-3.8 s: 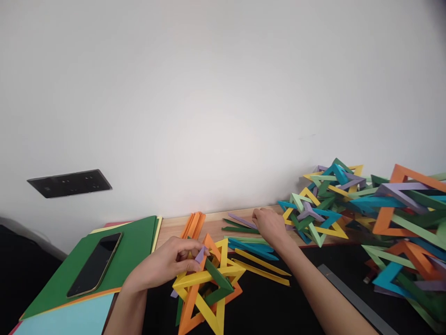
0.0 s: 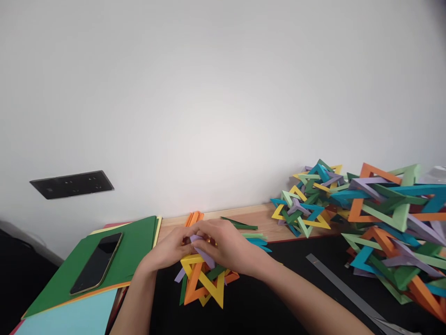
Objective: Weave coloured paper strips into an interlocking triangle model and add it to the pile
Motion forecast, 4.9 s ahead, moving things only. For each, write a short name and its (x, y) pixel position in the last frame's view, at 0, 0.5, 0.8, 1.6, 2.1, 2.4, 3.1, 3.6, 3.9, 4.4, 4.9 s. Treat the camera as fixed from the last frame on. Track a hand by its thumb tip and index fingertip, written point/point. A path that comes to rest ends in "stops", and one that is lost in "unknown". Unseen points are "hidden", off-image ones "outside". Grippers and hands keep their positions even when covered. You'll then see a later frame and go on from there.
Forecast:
yellow, orange and green interlocking triangle model: (205, 274) (204, 273) (204, 270) stops
purple folded paper strip: (210, 262) (212, 258) (212, 255) stops
left hand: (200, 245)/(204, 247) (202, 244)/(203, 247) (203, 248)/(204, 245) (208, 236)/(201, 235) (208, 230)/(201, 236) (206, 230)/(201, 241) (205, 231)/(202, 241) (207, 232)/(202, 243) (207, 233)/(202, 247) stops
right hand: (198, 241)/(190, 242) (204, 244)/(203, 241) (207, 245)/(209, 247) (207, 239)/(205, 240) (208, 237)/(204, 240) (207, 238)/(205, 240) (207, 237)/(206, 242) (206, 237)/(205, 238) (207, 240)/(205, 235) (206, 236)/(209, 238) (205, 236)/(209, 236)

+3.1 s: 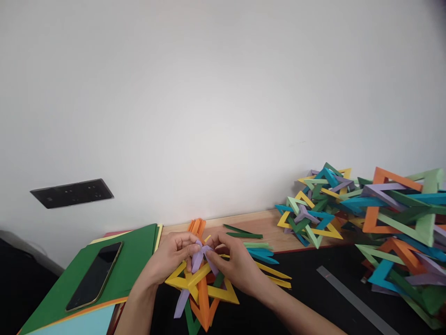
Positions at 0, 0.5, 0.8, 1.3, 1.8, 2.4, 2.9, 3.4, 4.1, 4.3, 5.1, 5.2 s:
left hand: (206, 245)/(203, 255) (207, 245)/(203, 257) (208, 247)/(203, 262) (208, 247)/(204, 261) (210, 248)/(205, 264) (211, 250)/(204, 265) (213, 251)/(206, 259) (208, 250)/(208, 254) (208, 247)/(202, 246) (206, 247)/(201, 243) (210, 248)/(206, 238) (210, 248)/(206, 239)
right hand: (207, 250)/(207, 255) (207, 251)/(206, 251) (208, 254)/(206, 248) (206, 250)/(210, 252) (206, 251)/(210, 250) (206, 251)/(208, 250) (203, 259)/(210, 255) (202, 258)/(209, 248) (204, 255)/(206, 250) (205, 254)/(199, 249) (207, 251)/(204, 247) (207, 252)/(205, 249)

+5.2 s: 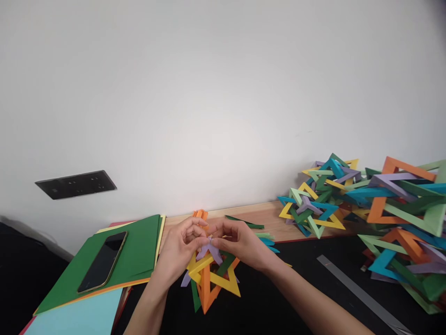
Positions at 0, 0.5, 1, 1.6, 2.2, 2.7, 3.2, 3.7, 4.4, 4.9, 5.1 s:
purple folded paper strip: (218, 258) (212, 262) (200, 264) (193, 259) (198, 262) (198, 261) (197, 259) (198, 258) (199, 256) (187, 283) (187, 282)
blue folded paper strip: hidden hidden hidden (255, 245) (256, 246) (257, 247) (263, 246) (251, 221) (220, 245) (190, 240) (186, 239)
left hand: (212, 237)/(209, 228) (209, 244)/(210, 232) (202, 250)/(209, 229) (198, 241)/(202, 229) (205, 245)/(210, 234) (206, 245)/(210, 239) (203, 244)/(209, 237) (205, 242)/(211, 235) (208, 242)/(215, 228) (198, 241)/(205, 233) (197, 239)/(202, 234)
right hand: (210, 241)/(207, 238) (210, 247)/(209, 242) (219, 234)/(217, 232) (240, 233)/(245, 233) unknown

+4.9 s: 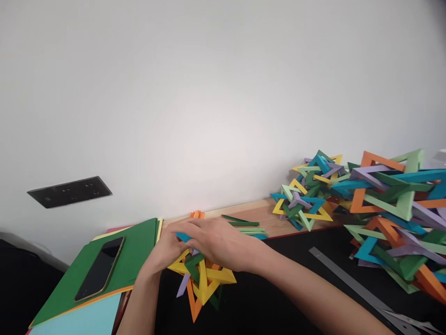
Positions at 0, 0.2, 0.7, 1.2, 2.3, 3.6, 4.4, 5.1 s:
yellow, orange and green interlocking triangle model: (201, 274) (201, 274) (199, 272) (198, 270) (201, 263) (198, 266) (198, 266) (201, 272)
purple folded paper strip: (185, 281) (184, 280) (183, 279) (184, 280) (191, 273) (184, 272) (183, 273) (192, 255)
blue folded paper strip: (185, 238) (181, 238) (182, 238) (190, 240) (205, 238) (204, 244) (205, 247) (207, 251)
left hand: (194, 240)/(201, 232) (193, 239)/(198, 233) (191, 240)/(202, 227) (197, 236)/(203, 223) (200, 228)/(196, 238) (198, 232)/(190, 241) (199, 230)/(192, 239) (203, 236)/(198, 241)
right hand: (194, 243)/(171, 234) (193, 242)/(170, 237) (188, 242)/(182, 238) (196, 239)/(194, 237) (232, 237)/(232, 239) (226, 262)/(228, 265) (226, 270)/(229, 272) (204, 247)/(208, 244)

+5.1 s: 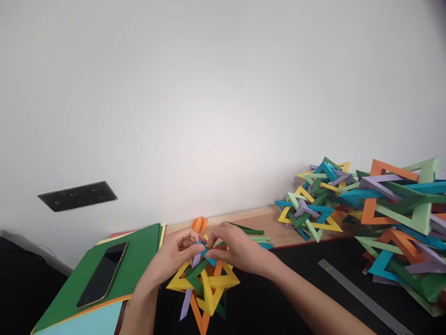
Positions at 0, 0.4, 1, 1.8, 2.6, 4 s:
left hand: (207, 245)/(201, 250) (207, 250)/(204, 246) (205, 261)/(207, 248) (205, 253)/(205, 248) (207, 250)/(207, 248) (209, 252)/(209, 250)
right hand: (208, 256)/(211, 253) (208, 262)/(210, 254) (207, 268)/(212, 262) (206, 251)/(208, 254) (211, 249)/(214, 256) (213, 252)/(216, 258)

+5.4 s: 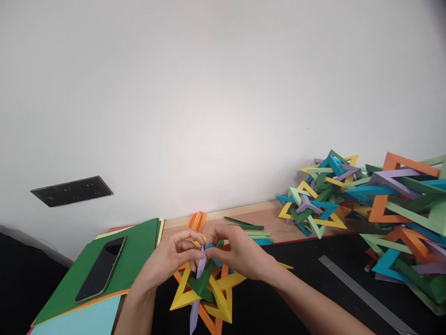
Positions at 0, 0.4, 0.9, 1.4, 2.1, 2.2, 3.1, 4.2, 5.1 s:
yellow, orange and green interlocking triangle model: (208, 288) (208, 288) (208, 289) (209, 288) (209, 288) (209, 289) (206, 282) (205, 275) (202, 266)
purple folded paper strip: (200, 271) (201, 271) (201, 272) (202, 272) (202, 273) (202, 274) (201, 267) (201, 262) (187, 271)
blue folded paper strip: (217, 261) (215, 254) (217, 260) (217, 262) (216, 261) (217, 261) (215, 253) (213, 252) (210, 252)
left hand: (208, 253)/(205, 250) (208, 253)/(205, 248) (209, 253)/(206, 249) (210, 253)/(207, 250) (209, 254)/(205, 249) (211, 255)/(206, 250) (208, 250)/(200, 243) (209, 243)/(202, 245) (205, 238)/(202, 247)
right hand: (209, 252)/(208, 252) (210, 252)/(208, 251) (209, 251)/(212, 256) (209, 253)/(213, 259) (215, 254)/(205, 251) (215, 253)/(209, 255) (209, 242)/(200, 242) (209, 240)/(203, 241) (208, 237)/(204, 239)

